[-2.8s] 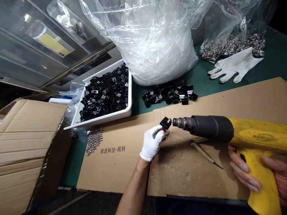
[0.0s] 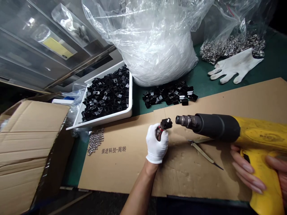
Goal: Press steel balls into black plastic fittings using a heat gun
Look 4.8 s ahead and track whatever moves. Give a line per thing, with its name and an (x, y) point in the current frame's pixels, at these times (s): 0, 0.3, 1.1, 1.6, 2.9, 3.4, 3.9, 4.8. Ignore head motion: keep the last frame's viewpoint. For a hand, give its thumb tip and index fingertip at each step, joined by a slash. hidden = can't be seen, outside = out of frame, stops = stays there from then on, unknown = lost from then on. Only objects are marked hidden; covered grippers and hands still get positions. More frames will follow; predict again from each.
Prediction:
black plastic fitting: (167, 124) (166, 125) (169, 124) stops
left hand: (165, 130)/(163, 126) (161, 129)/(155, 125) stops

